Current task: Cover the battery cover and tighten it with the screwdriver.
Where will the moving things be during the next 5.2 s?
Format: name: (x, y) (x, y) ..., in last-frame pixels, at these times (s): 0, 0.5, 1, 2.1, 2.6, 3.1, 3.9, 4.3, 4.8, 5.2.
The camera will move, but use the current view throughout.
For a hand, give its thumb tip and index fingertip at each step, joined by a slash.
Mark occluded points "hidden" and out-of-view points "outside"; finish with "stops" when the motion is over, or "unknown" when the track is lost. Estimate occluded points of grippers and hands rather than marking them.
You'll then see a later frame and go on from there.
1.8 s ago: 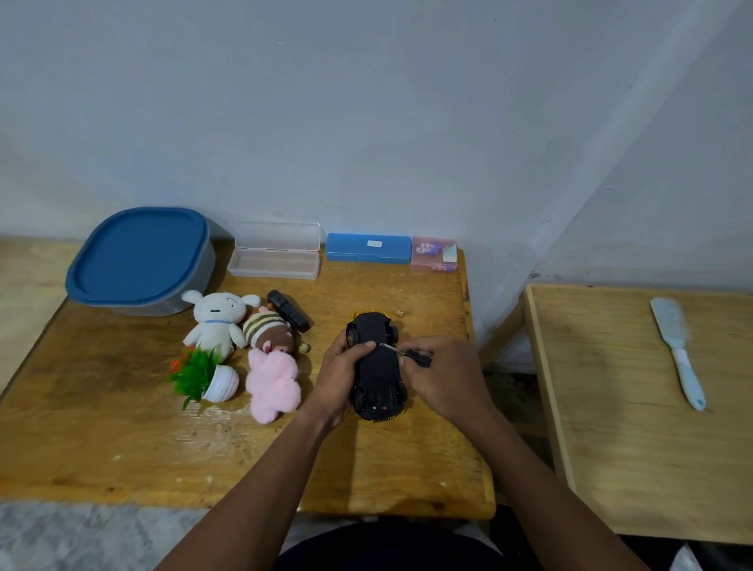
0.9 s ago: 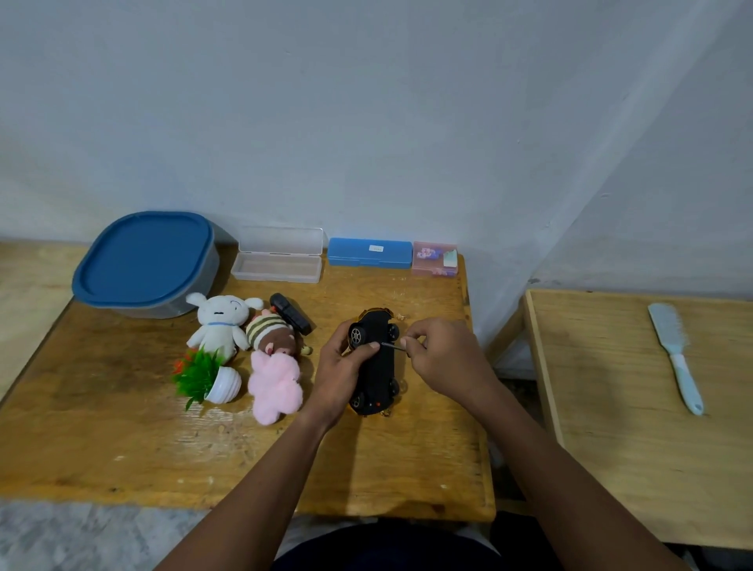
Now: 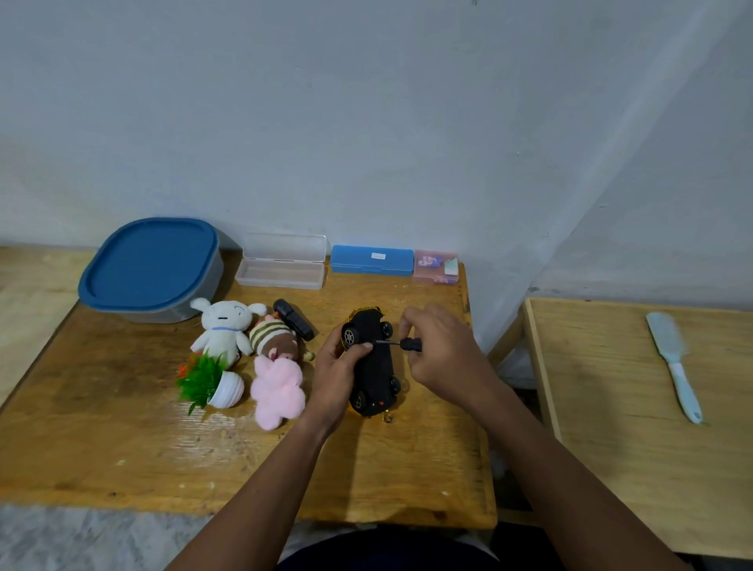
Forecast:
gold toy car: (371, 363) (371, 358) (372, 353) (368, 345) (370, 346) (376, 349) (386, 350) (384, 342) (377, 345) (388, 352)
small black-handled screwdriver: (402, 344) (402, 336) (401, 325) (402, 323) (402, 321) (409, 322) (418, 324) (424, 318) (419, 319) (412, 341)
left hand: (368, 345)/(368, 322) (367, 339)/(369, 317) (370, 333)/(373, 312) (366, 326)/(367, 304) (368, 326)/(370, 305) (375, 329)/(376, 309) (383, 331)/(386, 306) (384, 322)/(386, 298) (372, 323)/(377, 309) (382, 347)/(393, 322)
right hand: (409, 355)/(398, 336) (395, 332)/(399, 326) (397, 314)/(410, 323) (405, 335)/(402, 316) (399, 307)/(414, 324) (403, 311)/(416, 318) (414, 309)/(434, 329) (423, 325)/(426, 313) (413, 317)/(427, 325) (406, 352)/(418, 346)

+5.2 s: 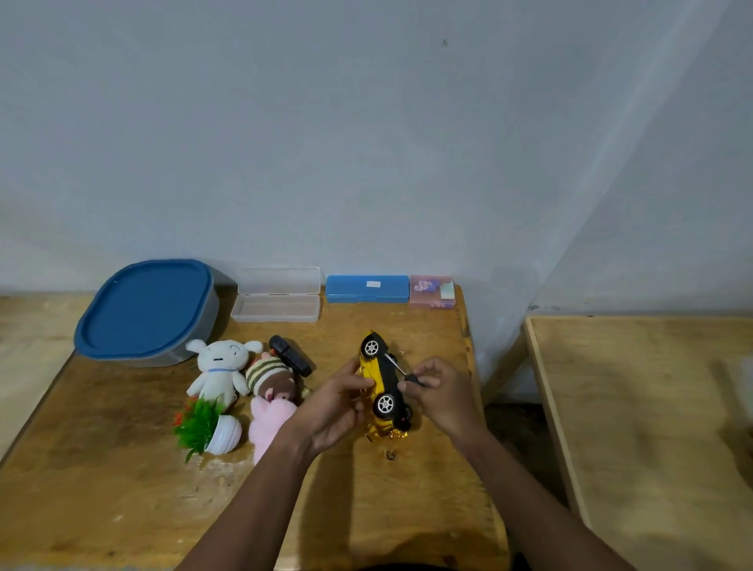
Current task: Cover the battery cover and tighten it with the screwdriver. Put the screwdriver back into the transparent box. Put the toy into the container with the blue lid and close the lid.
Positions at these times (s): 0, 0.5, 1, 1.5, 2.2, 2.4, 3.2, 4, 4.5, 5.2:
gold toy car: (384, 386) (371, 378) (365, 381) stops
small black-handled screwdriver: (406, 374) (411, 368) (348, 315) (272, 303) (272, 306) (272, 306) (281, 308) hidden hidden hidden
transparent hinged box: (277, 297) (277, 297) (277, 297) (268, 298) (285, 300) (287, 301) (289, 314) (279, 296) stops
blue container lid: (144, 308) (144, 308) (144, 308) (144, 308) (144, 308) (144, 308) (144, 308) (144, 308) (146, 307) (160, 312)
left hand: (375, 384)/(386, 355) (384, 374)/(356, 347) (320, 337)/(304, 304) (265, 318)/(233, 268) (262, 314)/(233, 264) (262, 317)/(234, 263) (259, 311)/(253, 298) (245, 304)/(242, 286) (127, 324)/(118, 309) (74, 327)/(59, 334)
right hand: (401, 385)/(413, 379) (410, 380)/(418, 376) (358, 330)/(354, 320) (283, 306)/(282, 300) (307, 283)/(321, 265) (305, 286)/(316, 268) (308, 317)/(315, 303) (283, 307)/(292, 289) (160, 332)/(183, 317) (176, 330)/(181, 322)

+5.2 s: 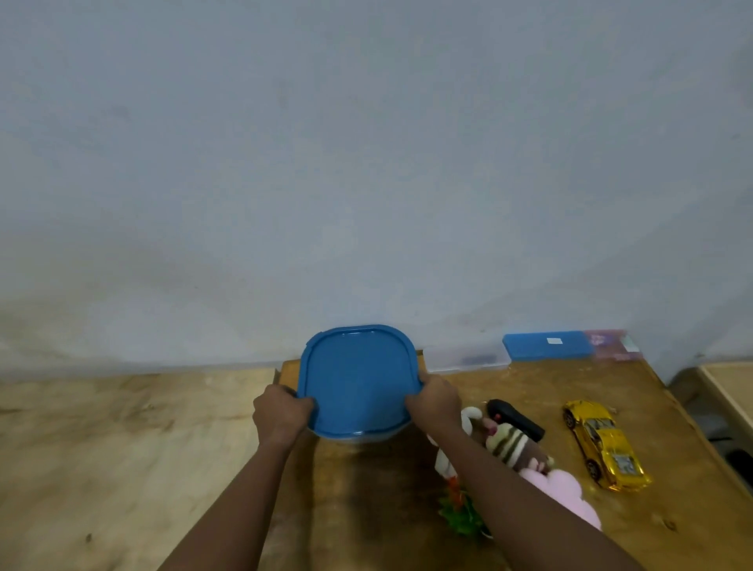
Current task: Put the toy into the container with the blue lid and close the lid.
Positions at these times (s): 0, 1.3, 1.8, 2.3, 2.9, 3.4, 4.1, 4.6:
blue container lid: (359, 381) (341, 524) (349, 547) stops
white dog plush: (454, 441) (454, 441) (454, 441) (454, 441) (450, 437) (467, 417) (356, 367) (347, 377)
small black toy gun: (515, 419) (515, 419) (515, 419) (515, 419) (502, 413) (527, 395) (422, 344) (381, 358)
left hand: (309, 404)/(303, 412) outside/(259, 564) outside (423, 501)/(412, 470) (475, 435)/(442, 439) (489, 417)/(451, 394) (369, 366)/(344, 349) (339, 378)/(325, 355)
right hand: (414, 400)/(410, 392) outside/(416, 556) outside (459, 482)/(464, 455) (513, 415)/(511, 402) (534, 397)/(531, 395) (428, 347)/(423, 343) (384, 357)/(386, 358)

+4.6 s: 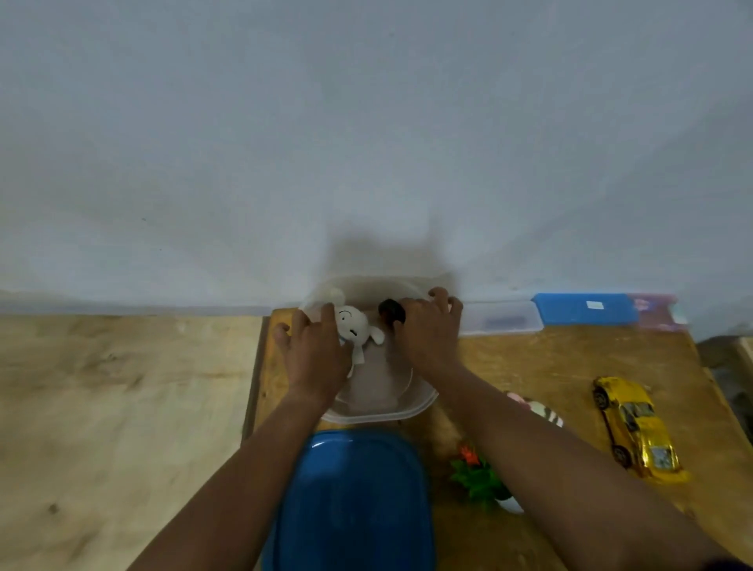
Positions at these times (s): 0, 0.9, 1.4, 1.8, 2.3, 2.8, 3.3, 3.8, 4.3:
blue container lid: (353, 509) (353, 509) (353, 509) (353, 509) (353, 509) (353, 509) (355, 521) (357, 521) (377, 365)
white dog plush: (352, 336) (341, 324) (341, 324) (341, 324) (341, 324) (341, 324) (341, 324) (341, 324) hidden
toy plant in white pot: (485, 483) (503, 474) (479, 451) (360, 360) (358, 375) (348, 387) (349, 404) (349, 404) hidden
striped cake plush: (539, 412) (538, 425) (540, 402) (430, 288) (382, 323) (380, 331) (392, 350) (392, 350) hidden
pink flower plush: (588, 512) (591, 513) (560, 477) (428, 361) (394, 382) (387, 383) (401, 387) (401, 387) hidden
left hand: (345, 342)/(328, 312) (529, 526)/(530, 458) (504, 486)/(494, 433) (372, 395)/(366, 352) (354, 384)/(361, 368) (352, 388)/(345, 353) (313, 548)/(279, 530) (272, 569)/(251, 540) (302, 385)/(290, 360)
right hand: (400, 318)/(402, 318) (586, 529)/(532, 424) (542, 470)/(540, 401) (416, 359)/(421, 298) (394, 388)/(370, 331) (383, 376)/(381, 343) (417, 528)/(423, 492) (444, 521)/(447, 472) (455, 363)/(454, 328)

